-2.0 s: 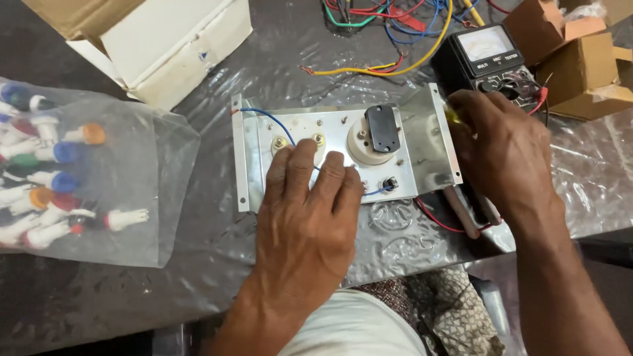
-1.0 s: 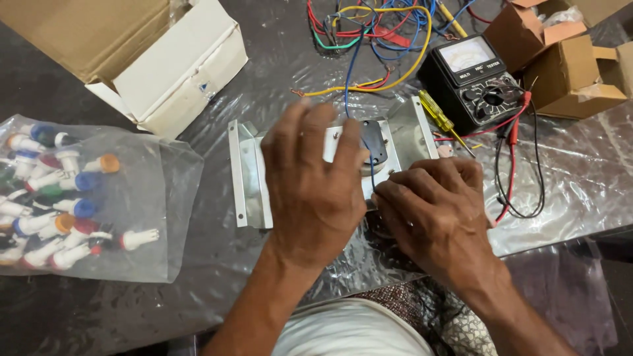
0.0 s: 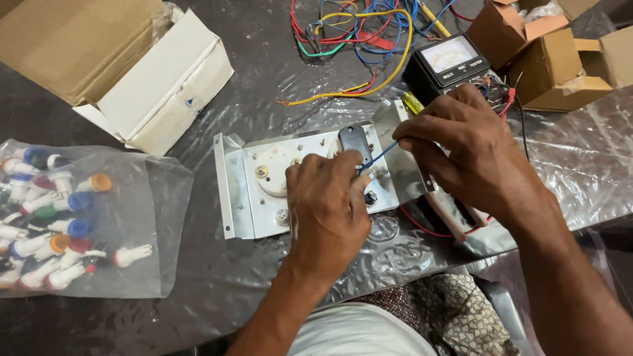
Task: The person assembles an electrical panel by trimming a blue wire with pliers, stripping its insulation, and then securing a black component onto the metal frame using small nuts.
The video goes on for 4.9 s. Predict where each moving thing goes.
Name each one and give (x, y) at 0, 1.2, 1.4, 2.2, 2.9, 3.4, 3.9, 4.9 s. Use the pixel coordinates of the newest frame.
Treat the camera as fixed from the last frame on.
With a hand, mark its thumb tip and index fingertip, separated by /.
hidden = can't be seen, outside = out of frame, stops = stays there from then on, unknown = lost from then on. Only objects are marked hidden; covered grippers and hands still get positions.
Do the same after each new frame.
metal panel frame with meters: (318, 178) (323, 181) (323, 181) (324, 180) (326, 180) (329, 185) (329, 183) (319, 182)
blue wire: (374, 161) (380, 155) (381, 155) (381, 159) (385, 160) (410, 159) (394, 141) (371, 135)
pink-handled pliers: (445, 203) (445, 203) (445, 203) (445, 203) (445, 203) (445, 203) (445, 203) (498, 140)
left hand: (361, 183)/(361, 158) (366, 199)/(370, 191) (361, 195)/(366, 182) (347, 193)/(359, 163) (365, 169)/(365, 146) (399, 168)/(405, 154) (382, 157)/(380, 157) (363, 152)/(371, 158)
right hand: (407, 148)/(403, 133) (390, 146)/(383, 131) (389, 147)/(384, 133) (391, 146)/(386, 133) (403, 152)/(398, 136) (426, 165)/(417, 145) (511, 151)/(509, 137) (552, 203)/(484, 150)

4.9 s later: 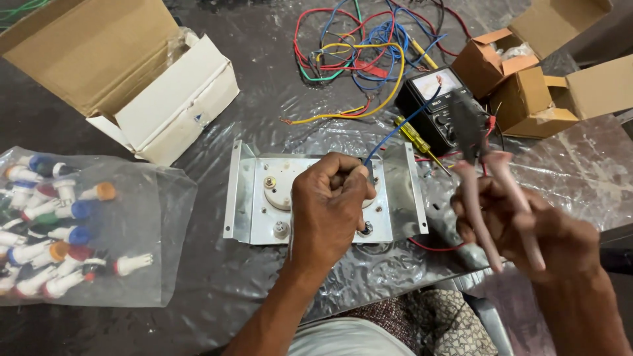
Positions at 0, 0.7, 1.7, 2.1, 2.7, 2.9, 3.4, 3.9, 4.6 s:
blue wire: (370, 156) (368, 158) (390, 171) (390, 172) (381, 186) (386, 182) (381, 175) stops
pink-handled pliers: (482, 163) (458, 203) (438, 201) (439, 203) (441, 181) (435, 178) (422, 171) (423, 168) (429, 165)
left hand: (363, 171)/(370, 177) (362, 172)/(369, 179) (383, 182)/(389, 192) (381, 181)/(388, 191) (362, 216)/(363, 210) (359, 222)/(370, 204) (376, 233)/(377, 208) (364, 230)/(372, 214) (365, 232)/(378, 212)
right hand: (530, 221)/(470, 174) (492, 265)/(457, 210) (451, 248)/(448, 202) (439, 240)/(444, 217) (468, 224)/(473, 180) (461, 215)/(469, 183) (452, 205)/(463, 173) (457, 200)/(464, 167) (453, 199)/(461, 164)

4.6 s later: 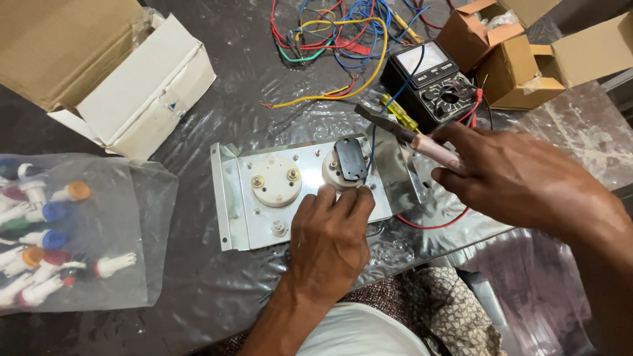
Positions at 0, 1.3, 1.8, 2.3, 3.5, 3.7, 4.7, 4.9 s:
blue wire: (372, 154) (366, 152) (367, 152) (374, 157) (373, 132) (373, 129) (369, 127) (361, 130)
pink-handled pliers: (417, 142) (402, 133) (403, 134) (424, 139) (423, 149) (418, 148) (416, 148) (420, 141)
left hand: (354, 216)/(366, 194) (348, 218)/(359, 193) (349, 214)/(357, 188) (360, 170)/(354, 144) (369, 141)/(377, 142) (368, 140)/(378, 146) (366, 138)/(373, 148) (361, 138)/(369, 143)
right hand: (443, 176)/(450, 140) (442, 158)/(452, 135) (439, 159)/(451, 135) (446, 176)/(451, 146) (440, 183)/(446, 161) (425, 181)/(432, 154) (418, 176)/(415, 162) (427, 173)/(421, 167)

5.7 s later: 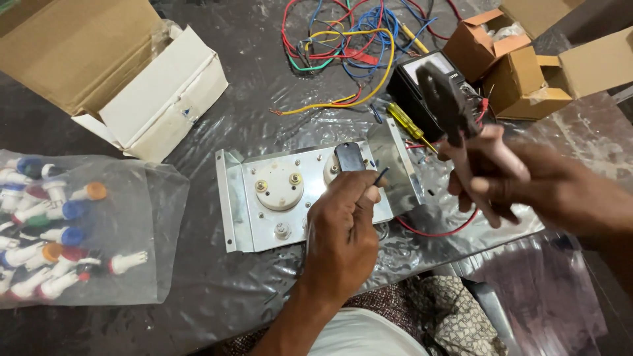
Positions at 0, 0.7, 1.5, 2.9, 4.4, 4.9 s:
metal panel frame with meters: (315, 193) (313, 193) (320, 189) (309, 184) stops
blue wire: (381, 176) (394, 192) (405, 203) hidden (375, 175) (380, 173)
pink-handled pliers: (470, 144) (431, 223) (440, 241) (415, 213) (495, 196) (467, 192)
left hand: (373, 188)/(379, 182) (380, 207)/(393, 205) (406, 211)/(401, 208) (403, 210)/(391, 215) (365, 184)/(372, 182) (368, 184)/(376, 179)
right hand: (478, 184)/(455, 155) (446, 258)/(449, 193) (430, 269)/(441, 233) (363, 204)/(390, 211) (491, 119)/(454, 137) (476, 187)/(454, 183)

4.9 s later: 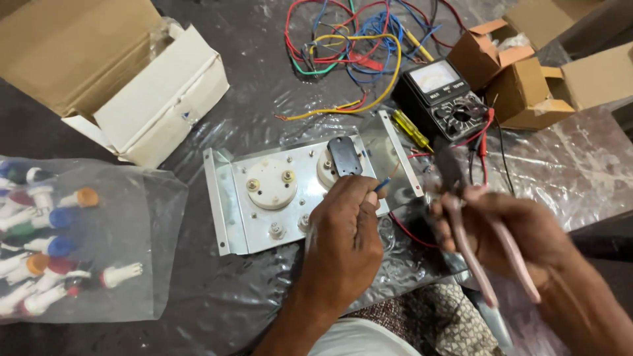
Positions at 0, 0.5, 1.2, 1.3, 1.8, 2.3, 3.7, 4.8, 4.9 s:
metal panel frame with meters: (309, 190) (306, 190) (314, 192) (315, 192) (314, 190) (315, 191) (312, 192) (314, 177) (317, 176)
blue wire: (382, 184) (379, 183) (397, 208) hidden hidden hidden hidden (387, 211) (388, 208)
pink-handled pliers: (465, 202) (484, 195) (437, 243) (434, 245) (432, 251) (428, 256) (420, 252) (423, 249) (424, 246)
left hand: (370, 195)/(377, 190) (370, 195)/(381, 198) (389, 213)/(395, 216) (391, 213)/(393, 217) (384, 230)/(394, 225) (419, 225)/(398, 229) (395, 231)/(387, 233) (407, 213)/(373, 228) (408, 213)/(376, 226)
right hand: (475, 197)/(451, 191) (486, 241)/(465, 194) (446, 287)/(439, 216) (439, 281)/(435, 216) (434, 287)/(425, 223) (420, 275)/(408, 243) (385, 227)/(396, 226) (399, 259)/(383, 238) (400, 258)/(385, 233)

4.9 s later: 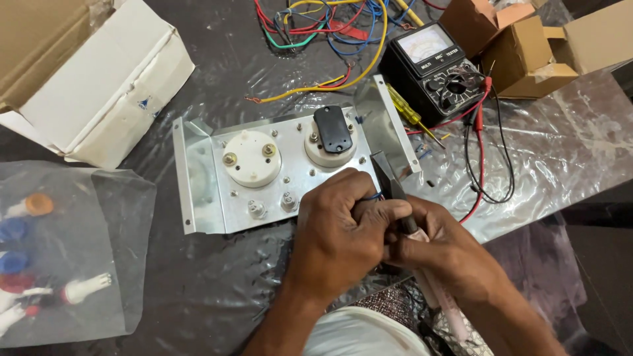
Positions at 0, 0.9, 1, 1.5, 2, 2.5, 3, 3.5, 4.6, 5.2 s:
metal panel frame with meters: (292, 166) (296, 160) (299, 160) (291, 160) (289, 164) (287, 168) (287, 165) (289, 164) (285, 154) (284, 151)
blue wire: (374, 197) hidden hidden hidden hidden (375, 170) (382, 174) hidden (365, 179) (364, 181)
pink-handled pliers: (414, 234) (417, 234) (421, 232) (416, 235) (421, 219) (441, 215) (433, 222) (426, 219) (399, 221) (398, 218)
left hand: (396, 203)/(361, 218) (397, 192)/(365, 215) (399, 197)/(368, 215) (376, 192)/(378, 194) (364, 201)/(374, 176) (362, 177)/(367, 172) (374, 185)/(374, 180) (378, 190)/(377, 185) (386, 179)/(360, 201) (388, 173)/(355, 202)
right hand: (389, 249)/(372, 222) (397, 250)/(377, 221) (401, 257)/(383, 233) (406, 270)/(383, 205) (421, 256)/(403, 218) (439, 250)/(414, 205) (432, 256)/(412, 208) (417, 243)/(422, 207) (372, 232)/(364, 201) (376, 227)/(364, 196)

